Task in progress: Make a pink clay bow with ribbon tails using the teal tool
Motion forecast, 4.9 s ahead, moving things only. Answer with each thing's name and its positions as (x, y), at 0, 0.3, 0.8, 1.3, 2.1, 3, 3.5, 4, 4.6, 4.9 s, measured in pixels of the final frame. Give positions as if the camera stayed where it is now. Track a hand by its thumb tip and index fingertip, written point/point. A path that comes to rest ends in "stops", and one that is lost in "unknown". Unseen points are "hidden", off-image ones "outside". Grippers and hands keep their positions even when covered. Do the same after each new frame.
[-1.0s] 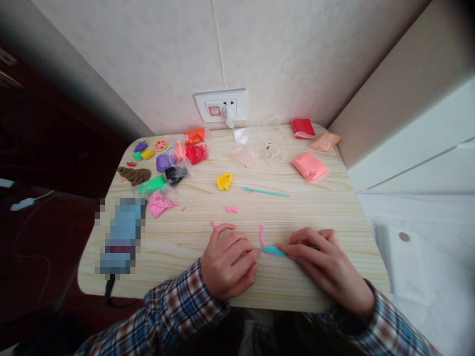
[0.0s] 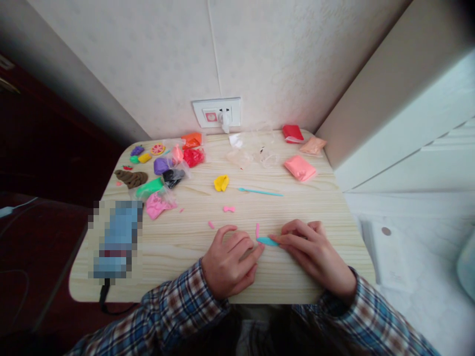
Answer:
teal plastic clay knife: (272, 243) (271, 240) (269, 234) (268, 232) (270, 228) (268, 234) (267, 236) (269, 239) (270, 242) (272, 244)
left hand: (255, 262)/(265, 249) (253, 260)/(265, 245) (251, 256)/(259, 243) (249, 253)/(259, 237) (247, 251)/(258, 233) (245, 252)/(253, 240) (246, 255)/(256, 243) (246, 256)/(256, 246) stops
right hand: (284, 244)/(270, 239) (284, 242)/(268, 235) (281, 238)/(266, 228) (279, 236)/(266, 226) (280, 232)/(268, 223) (277, 236)/(264, 227) (278, 238)/(265, 230) (280, 242)/(265, 235) (281, 243)/(268, 238) (283, 245)/(270, 240)

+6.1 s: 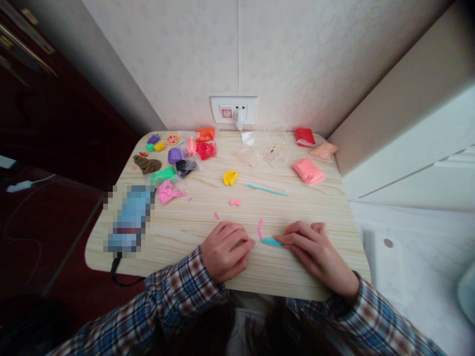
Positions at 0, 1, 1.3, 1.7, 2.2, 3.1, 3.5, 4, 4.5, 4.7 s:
teal plastic clay knife: (275, 243) (277, 233) (275, 232) (273, 230) (272, 228) (264, 214) (265, 215) (264, 213) (264, 214) (267, 215)
left hand: (246, 249)/(256, 246) (248, 250)/(257, 246) (248, 251)/(258, 244) (249, 252)/(262, 241) (249, 248)/(263, 234) (245, 247)/(254, 243) (248, 254)/(254, 254) (247, 257)/(253, 255) (241, 248)/(251, 246) (248, 240)/(249, 223)
right hand: (287, 245)/(276, 243) (286, 237)/(275, 229) (283, 235)/(272, 228) (281, 233)/(270, 226) (281, 231)/(270, 225) (263, 220)/(260, 217) (262, 218)/(262, 220) (262, 218)/(263, 220) (263, 220)/(264, 222) (265, 221)/(267, 224)

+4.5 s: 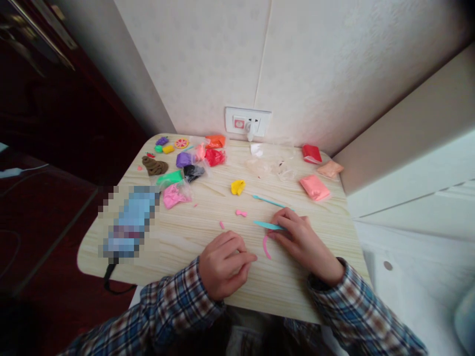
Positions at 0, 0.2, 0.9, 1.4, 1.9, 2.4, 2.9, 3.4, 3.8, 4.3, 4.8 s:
teal plastic clay knife: (270, 226) (275, 228) (299, 231) (326, 232) (306, 233) (293, 238) (282, 241) (277, 245) (266, 247) stops
long thin pink clay strip: (265, 246) (266, 247) (262, 236) (262, 249) (261, 242) (260, 234) (259, 233) stops
left hand: (247, 261)/(258, 261) (257, 254)/(258, 236) (269, 240)/(271, 240) (268, 252)/(264, 249) (265, 238)/(265, 240) (259, 232)/(262, 227) (260, 253)/(256, 246) (255, 265)/(256, 247) (258, 268)/(260, 245) (257, 266)/(261, 239) (258, 264)/(261, 239)
right hand: (269, 232)/(270, 235) (272, 235)/(273, 238) (281, 237)/(283, 238) (310, 238)/(307, 236) (311, 238)/(293, 235) (298, 242)/(291, 244) (291, 244)/(287, 249) (279, 254)/(279, 257) (267, 256)/(267, 261) stops

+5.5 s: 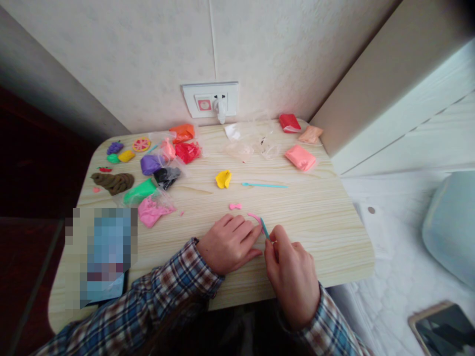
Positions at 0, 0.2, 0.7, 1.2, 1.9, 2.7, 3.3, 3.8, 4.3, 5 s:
teal plastic clay knife: (266, 231) (266, 231) (273, 231) (280, 231) (274, 238) (278, 234) (301, 228) (286, 235) stops
left hand: (266, 253)/(262, 228) (266, 251)/(262, 228) (265, 253)/(262, 228) (264, 251)/(266, 230) (263, 252)/(266, 233) (262, 250)/(265, 233) (268, 249)/(271, 233) (267, 252)/(272, 240) stops
right hand: (275, 241)/(267, 245) (276, 242)/(267, 244) (278, 240)/(273, 244) (282, 241)/(285, 249) (281, 248)/(280, 256) (285, 243)/(283, 250) (305, 238)/(305, 244) (292, 244)/(291, 250) (287, 241)/(287, 247) (289, 240)/(291, 247)

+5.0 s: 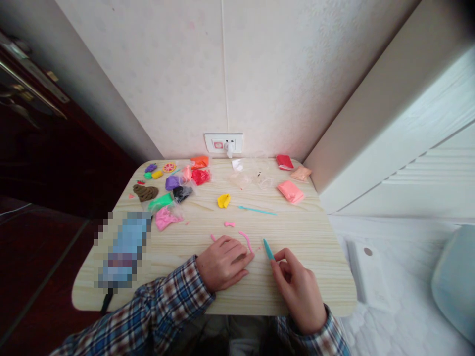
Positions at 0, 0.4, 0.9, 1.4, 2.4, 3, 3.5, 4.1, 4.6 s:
teal plastic clay knife: (269, 253) (270, 252) (287, 246) (288, 247) (284, 237) (284, 235) (277, 230) (277, 229) (274, 248)
left hand: (249, 271)/(255, 257) (246, 273)/(254, 261) (256, 270)/(265, 253) (250, 262)/(261, 247) (185, 226)/(190, 225) (182, 223)/(189, 222) (189, 223)/(193, 221) (186, 223)/(183, 229) (193, 222)/(189, 226)
right hand: (270, 260)/(274, 268) (272, 260)/(273, 267) (289, 257)/(290, 261) (294, 258)/(294, 265) (284, 247)/(287, 250) (285, 245)/(286, 249) (278, 239)/(280, 243) (277, 239)/(279, 243) (278, 257)/(277, 258)

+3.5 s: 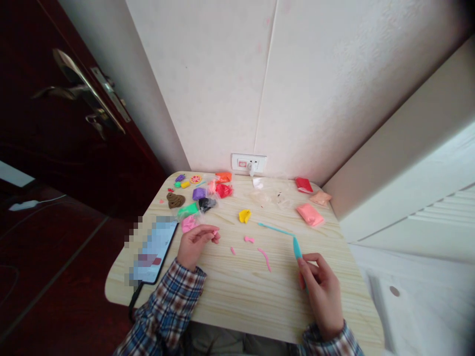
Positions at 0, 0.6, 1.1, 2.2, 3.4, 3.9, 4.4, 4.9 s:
teal plastic clay knife: (298, 250) (297, 250) (294, 268) (274, 261) (277, 260) (271, 257) (270, 257) (275, 256)
left hand: (215, 232)/(217, 230) (213, 232)/(208, 237) (216, 231)/(212, 234) (213, 228)/(215, 228) (261, 267)/(266, 256) (259, 265)/(264, 254) stops
right hand: (299, 260)/(299, 265) (298, 260)/(299, 264) (298, 278)/(296, 279) (277, 268)/(279, 275) (279, 265)/(279, 271) (275, 261)/(275, 267) (273, 261)/(278, 274) (279, 262)/(279, 268)

